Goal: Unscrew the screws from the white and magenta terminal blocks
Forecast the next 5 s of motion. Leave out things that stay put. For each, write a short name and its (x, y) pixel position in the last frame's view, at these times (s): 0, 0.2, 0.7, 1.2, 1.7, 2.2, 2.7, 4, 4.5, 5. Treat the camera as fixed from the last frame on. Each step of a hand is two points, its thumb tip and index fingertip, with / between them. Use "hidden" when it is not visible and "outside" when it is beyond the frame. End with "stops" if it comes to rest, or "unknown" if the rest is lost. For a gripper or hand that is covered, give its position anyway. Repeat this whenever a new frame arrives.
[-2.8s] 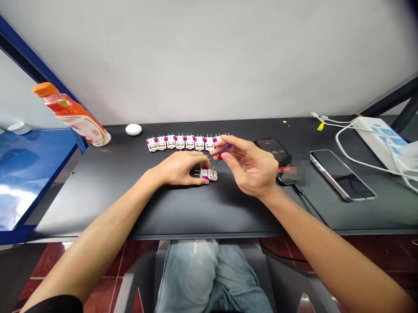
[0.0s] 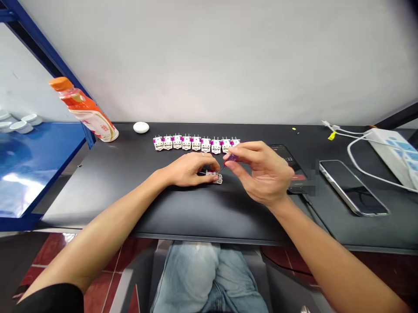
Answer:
left hand: (219, 180)/(216, 176) (218, 178)/(217, 175) (217, 177)/(216, 176) (217, 177)/(216, 177) (215, 175)/(217, 176) (213, 173)/(217, 176) (215, 173)/(216, 176) (211, 166)/(210, 165) (213, 183)/(212, 174) (213, 183)/(211, 174)
right hand: (227, 163)/(226, 151) (231, 161)/(228, 144) (225, 165)/(228, 147) (229, 162)/(227, 143) (226, 164)/(226, 148) (230, 163)/(230, 142) (230, 162)/(230, 142) (226, 168)/(227, 150) (222, 164)/(224, 149) (226, 168)/(222, 152)

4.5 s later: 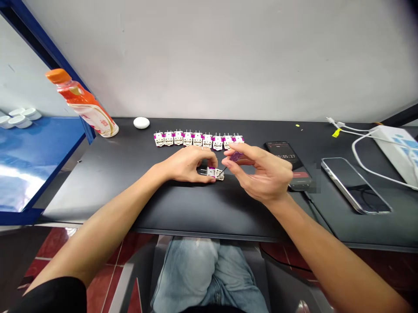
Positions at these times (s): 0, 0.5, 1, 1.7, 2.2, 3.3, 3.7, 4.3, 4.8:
right hand: (224, 160)/(227, 145) (228, 164)/(225, 148) (226, 163)/(229, 146) (229, 163)/(231, 143) (229, 165)/(227, 148) (227, 167)/(228, 153) (228, 166)/(231, 153) (228, 166)/(229, 155) (229, 164)/(230, 149)

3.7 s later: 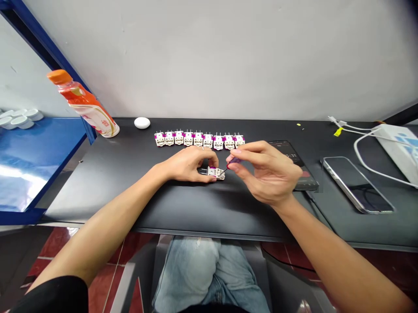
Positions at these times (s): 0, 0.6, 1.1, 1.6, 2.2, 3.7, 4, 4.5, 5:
right hand: (228, 165)/(231, 152) (229, 166)/(229, 154) (230, 164)/(230, 148) (229, 166)/(230, 151) (232, 164)/(232, 147) (231, 165)/(233, 153) (232, 163)/(234, 148) (228, 165)/(235, 152) (234, 162)/(233, 143)

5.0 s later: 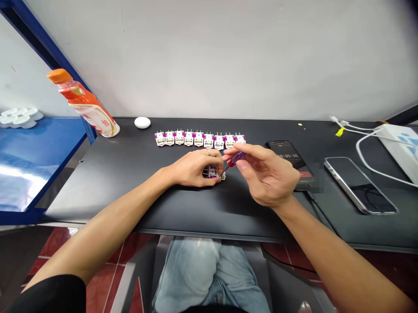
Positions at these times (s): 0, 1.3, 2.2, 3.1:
white and magenta terminal block: (217, 174) (216, 174) (255, 143) (252, 140)
small purple screwdriver: (233, 161) (238, 156) (264, 146) (260, 143)
left hand: (218, 179)/(219, 178) (207, 155)/(212, 157) (202, 149)/(206, 147) (203, 149)/(205, 147)
right hand: (235, 163)/(234, 143) (232, 159)/(225, 152) (255, 145)/(260, 141) (249, 142)/(246, 136)

